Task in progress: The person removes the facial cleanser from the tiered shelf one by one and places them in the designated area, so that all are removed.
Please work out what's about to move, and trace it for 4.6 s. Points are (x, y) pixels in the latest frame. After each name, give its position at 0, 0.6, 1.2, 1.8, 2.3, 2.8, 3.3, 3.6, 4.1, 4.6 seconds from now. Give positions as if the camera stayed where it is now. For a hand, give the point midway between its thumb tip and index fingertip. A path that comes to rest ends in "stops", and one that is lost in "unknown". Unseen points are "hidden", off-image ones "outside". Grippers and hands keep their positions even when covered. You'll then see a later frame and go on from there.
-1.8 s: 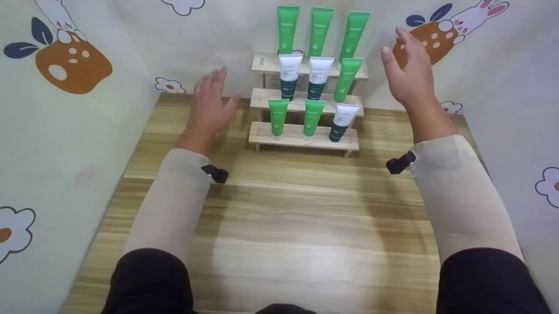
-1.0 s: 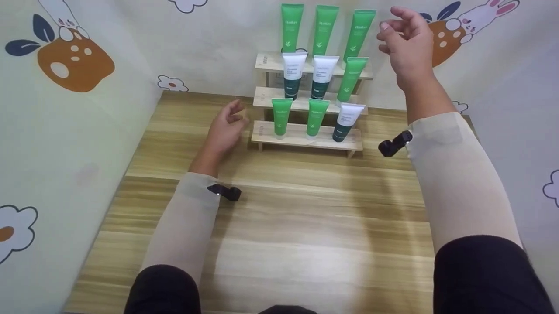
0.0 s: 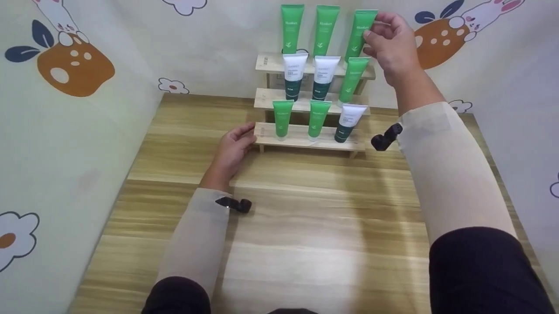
green tube with white cap: (359, 35) (386, 44) (391, 72) (384, 103) (377, 116) (376, 119) (379, 121) stops
right hand: (365, 27) (395, 28) (398, 56) (387, 90) (378, 105) (376, 107) (380, 109) (384, 108) (394, 80) (381, 47)

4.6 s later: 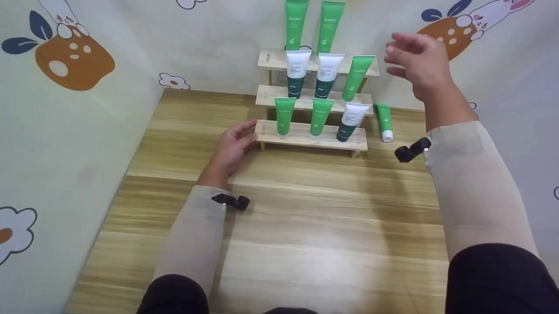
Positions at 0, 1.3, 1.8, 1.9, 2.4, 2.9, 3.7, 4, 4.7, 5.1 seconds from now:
green tube with white cap: (329, 27) (328, 28) (343, 29) (347, 31) (382, 38) (406, 54) (412, 99) (406, 113) (405, 119) (403, 122)
right hand: (386, 45) (335, 14) (350, 16) (355, 17) (395, 20) (421, 32) (421, 81) (414, 94) (413, 100) (407, 104)

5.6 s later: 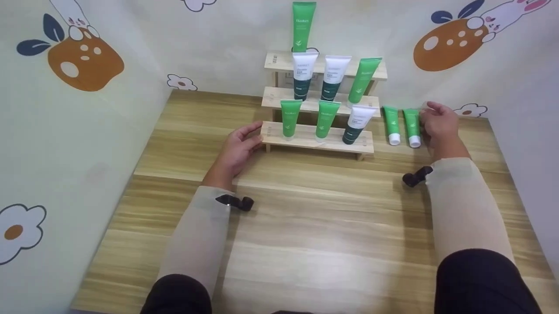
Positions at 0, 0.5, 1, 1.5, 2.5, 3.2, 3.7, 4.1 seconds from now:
green tube with white cap: (302, 27) (302, 27) (302, 27) (302, 27) (302, 27) (303, 28) (322, 30) (359, 29)
right hand: (418, 109) (425, 90) (421, 53) (390, 33) (322, 10) (306, 13) (329, 12) (368, 12)

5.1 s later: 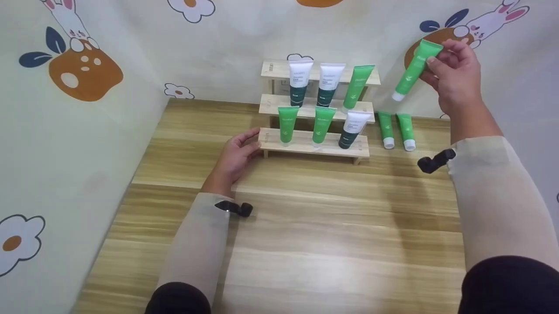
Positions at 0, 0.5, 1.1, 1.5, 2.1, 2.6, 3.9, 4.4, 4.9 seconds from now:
green tube with white cap: (415, 70) (433, 102) (430, 124) (429, 129) stops
right hand: (431, 53) (443, 83) (435, 103) (432, 110) (429, 116) (432, 109) (376, 80) (365, 75) (373, 76)

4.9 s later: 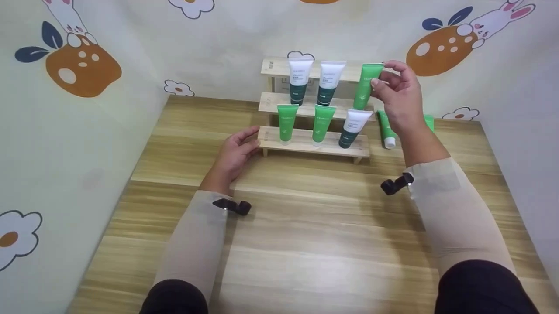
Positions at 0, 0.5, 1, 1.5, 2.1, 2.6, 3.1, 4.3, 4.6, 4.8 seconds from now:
green tube with white cap: (366, 87) (388, 94) (420, 110) (447, 122) (449, 130) (447, 135) stops
right hand: (374, 75) (398, 78) (428, 93) (456, 104) (456, 115) (453, 121) (457, 124) (409, 85) (386, 82) (373, 80)

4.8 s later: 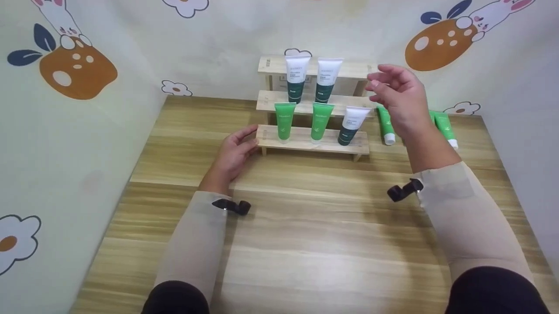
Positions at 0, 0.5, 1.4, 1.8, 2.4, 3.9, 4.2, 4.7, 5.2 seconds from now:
white and dark teal tube: (327, 80) (327, 80) (331, 81) (352, 87) (393, 96) (381, 159) (380, 162) stops
right hand: (371, 76) (350, 67) (341, 70) (360, 71) (406, 77) (389, 136) (387, 138) (382, 139) (387, 139)

